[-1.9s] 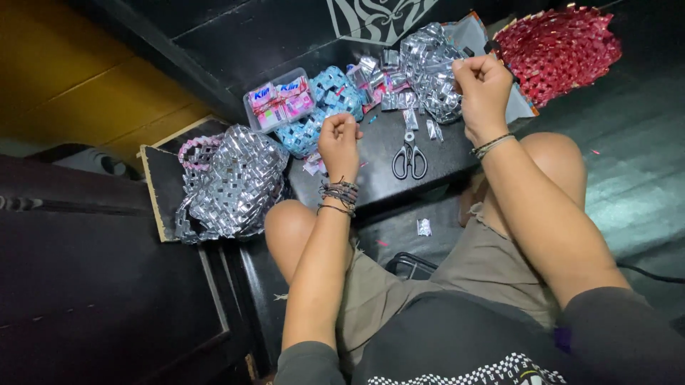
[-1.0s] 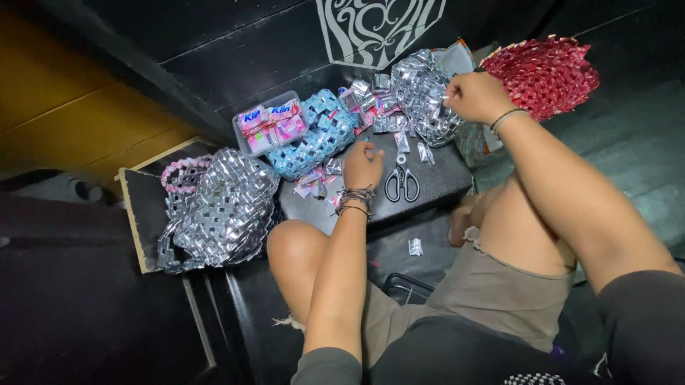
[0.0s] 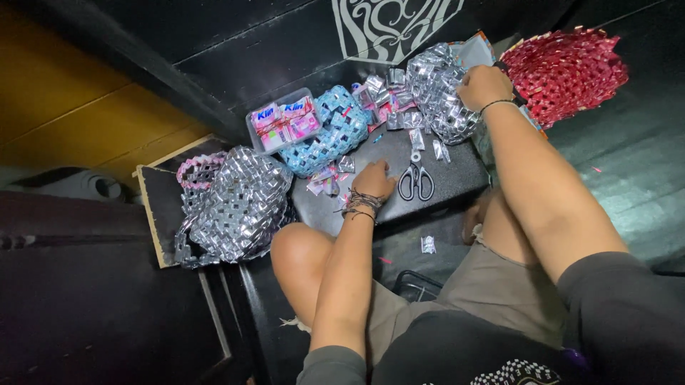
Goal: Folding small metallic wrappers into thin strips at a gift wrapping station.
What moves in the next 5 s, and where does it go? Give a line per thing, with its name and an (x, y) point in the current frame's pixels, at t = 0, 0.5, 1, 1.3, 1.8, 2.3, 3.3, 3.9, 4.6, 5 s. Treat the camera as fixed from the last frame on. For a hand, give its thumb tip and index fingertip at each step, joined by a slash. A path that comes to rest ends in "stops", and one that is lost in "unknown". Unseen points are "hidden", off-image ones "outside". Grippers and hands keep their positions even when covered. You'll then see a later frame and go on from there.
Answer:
small silver foil wrapper: (397, 121) (397, 121) (397, 121) (393, 117) (393, 118) (377, 141) (388, 128) (390, 127) stops
left hand: (393, 179)/(385, 169) (383, 189)/(375, 182) (380, 189)/(372, 181) (386, 181)/(378, 172) (384, 179)/(377, 169) (374, 152)/(357, 139) (384, 136)/(383, 134) (384, 133)/(383, 132) (378, 136)/(378, 132) (384, 134)/(386, 137)
right hand: (464, 90)/(468, 88) (404, 147)/(410, 137) (398, 144)/(392, 132) (391, 144)/(384, 132) (396, 140)/(392, 126) (383, 150)/(386, 146) (399, 137)/(403, 128) (399, 134)/(395, 116) (403, 129)/(391, 129) (402, 126)/(385, 118)

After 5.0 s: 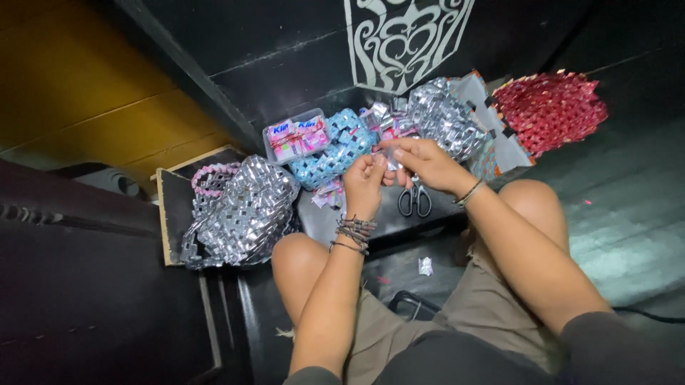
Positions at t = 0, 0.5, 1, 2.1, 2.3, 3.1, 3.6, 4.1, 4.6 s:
small silver foil wrapper: (391, 158) (394, 158) (393, 150) (398, 156) (402, 158) (402, 153) (401, 149) stops
left hand: (382, 159)/(384, 162) (382, 156)/(383, 154) (380, 152)/(380, 148) (384, 154)/(383, 149) (384, 154)/(383, 149) (391, 152)/(395, 151) (396, 152)/(398, 146) (398, 150)/(400, 148) (390, 149)/(394, 151)
right hand: (399, 152)/(383, 144) (403, 146)/(386, 138) (397, 154)/(388, 148) (407, 149)/(393, 139) (415, 148)/(401, 140) (417, 154)/(407, 142) (407, 149)/(407, 143) (405, 145)/(404, 145) (414, 137)/(413, 147)

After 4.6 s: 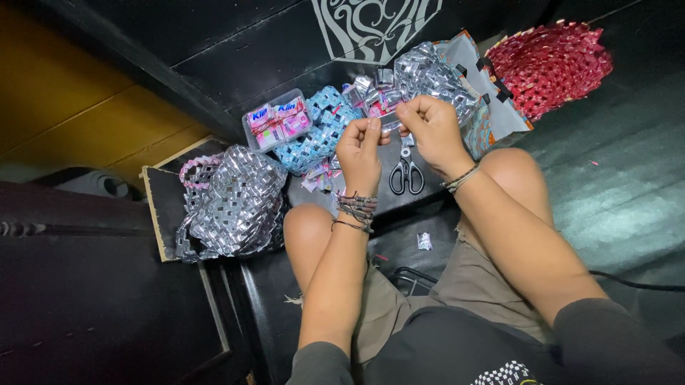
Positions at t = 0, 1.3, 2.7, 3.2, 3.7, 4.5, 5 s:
small silver foil wrapper: (389, 119) (385, 115) (385, 119) (374, 125) (377, 116) (384, 115) (386, 119)
right hand: (400, 106)/(400, 117) (388, 122)/(393, 124) (388, 120)/(391, 126) (383, 119)/(383, 125) (391, 105)/(385, 116) (398, 103)/(392, 117) (400, 119)/(392, 108)

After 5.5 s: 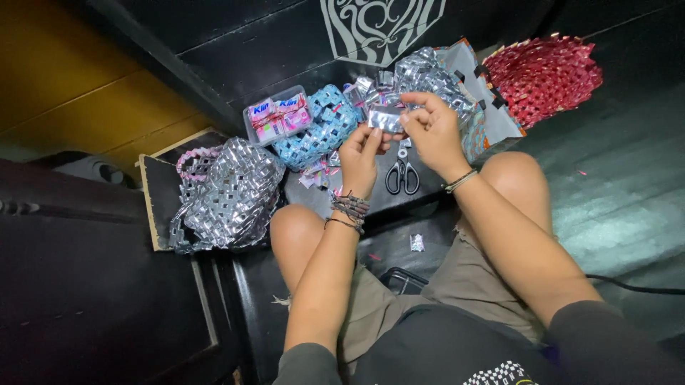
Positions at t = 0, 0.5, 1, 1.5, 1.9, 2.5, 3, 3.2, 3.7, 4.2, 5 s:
small silver foil wrapper: (385, 121) (385, 119) (389, 116) (384, 123) (376, 131) (370, 131) (371, 131) (374, 135) (378, 131) (381, 140) (390, 133)
left hand: (377, 130)/(384, 134) (380, 128)/(385, 132) (379, 128)/(386, 128) (381, 131)/(375, 120) (369, 132)/(381, 137) (362, 132)/(378, 132) (367, 132)/(378, 131) (374, 133)/(385, 132) (368, 138)/(382, 132) (373, 133)/(372, 120) (372, 133)/(370, 121)
right hand: (407, 117)/(406, 96) (402, 117)/(401, 89) (404, 120)/(402, 88) (397, 128)/(396, 96) (389, 129)/(387, 115) (386, 129)/(377, 128) (386, 131)/(375, 127) (383, 132)/(382, 125) (383, 134)/(390, 137) (382, 156)/(393, 152) (406, 130)/(406, 105)

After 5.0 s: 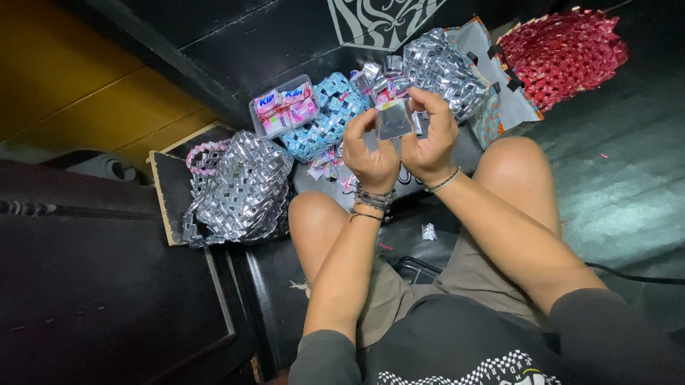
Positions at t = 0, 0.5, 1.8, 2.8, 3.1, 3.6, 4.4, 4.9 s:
small silver foil wrapper: (394, 119) (397, 122) (391, 148) (386, 129) (387, 116) stops
left hand: (375, 119)/(373, 107) (384, 120)/(389, 113) (392, 155)/(377, 151) (388, 130)/(388, 130) (378, 121)/(380, 120) (381, 121)/(380, 117) stops
right hand: (410, 115)/(409, 89) (412, 117)/(402, 109) (406, 147)/(415, 146) (391, 129)/(396, 130) (397, 119)/(399, 113) (391, 121)/(393, 100) (387, 117)/(389, 107) (387, 113)/(388, 108)

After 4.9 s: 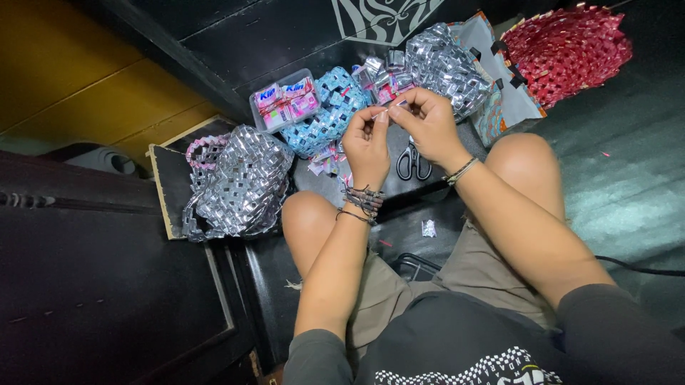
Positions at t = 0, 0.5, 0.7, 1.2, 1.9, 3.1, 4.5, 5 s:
left hand: (384, 113)/(387, 109) (375, 112)/(377, 109) (385, 114)/(381, 108) (384, 114)/(384, 108) (379, 114)/(379, 113) (358, 109)/(381, 113) (387, 121)/(386, 112) (380, 120)/(381, 113)
right hand: (390, 109)/(391, 104) (398, 101)/(397, 103) (399, 101)/(397, 106) (391, 109)/(391, 101) (389, 109)/(390, 108) (403, 107)/(397, 102) (407, 113)/(400, 105) (413, 111)/(404, 101)

